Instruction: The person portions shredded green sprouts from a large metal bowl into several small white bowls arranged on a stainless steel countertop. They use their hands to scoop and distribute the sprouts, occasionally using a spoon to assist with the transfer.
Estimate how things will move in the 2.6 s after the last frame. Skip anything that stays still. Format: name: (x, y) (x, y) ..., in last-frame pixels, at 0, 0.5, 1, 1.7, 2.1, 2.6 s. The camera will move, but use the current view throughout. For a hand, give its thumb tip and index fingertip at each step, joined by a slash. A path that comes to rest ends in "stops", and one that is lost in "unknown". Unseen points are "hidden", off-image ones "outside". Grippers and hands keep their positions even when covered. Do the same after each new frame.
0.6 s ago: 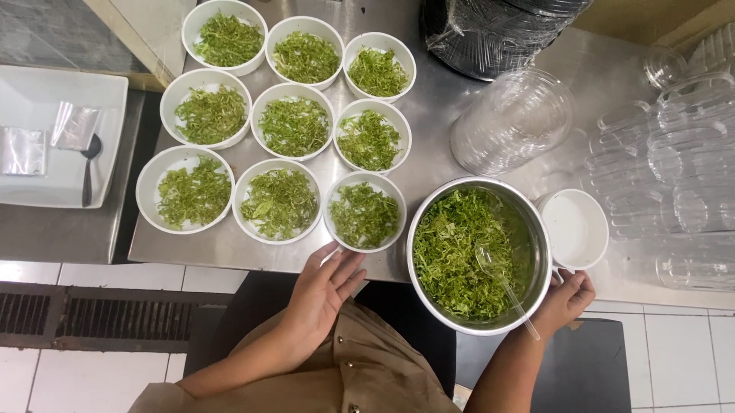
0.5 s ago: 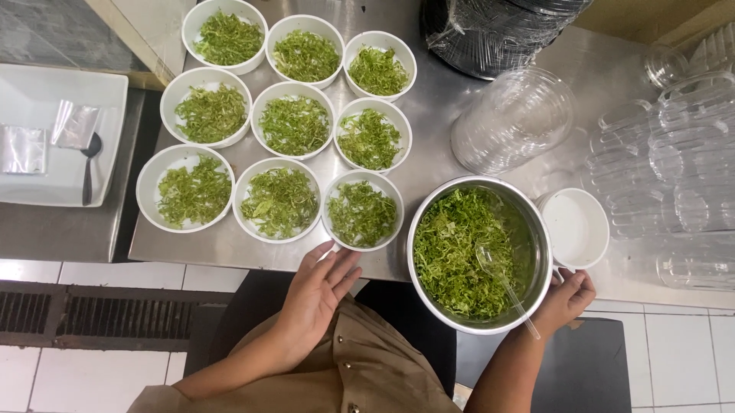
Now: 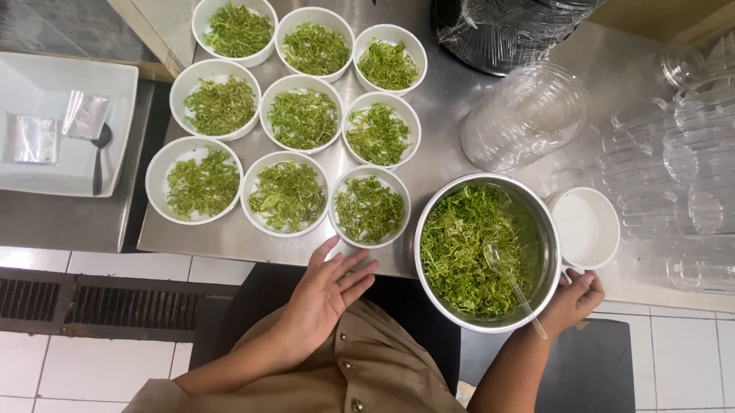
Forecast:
clear round plastic lid: (542, 107) (542, 107) (542, 107) (588, 98) (557, 167) (412, 279)
left hand: (337, 256)/(339, 234) (345, 259)/(347, 241) (341, 263)/(345, 245) (345, 266)/(347, 265) (347, 271)/(346, 306) (373, 265)/(398, 215)
right hand: (591, 279)/(587, 276) (640, 240)/(658, 235) (554, 105)/(597, 93) (599, 97)/(629, 80) (579, 152)/(599, 121) (437, 258)/(451, 220)

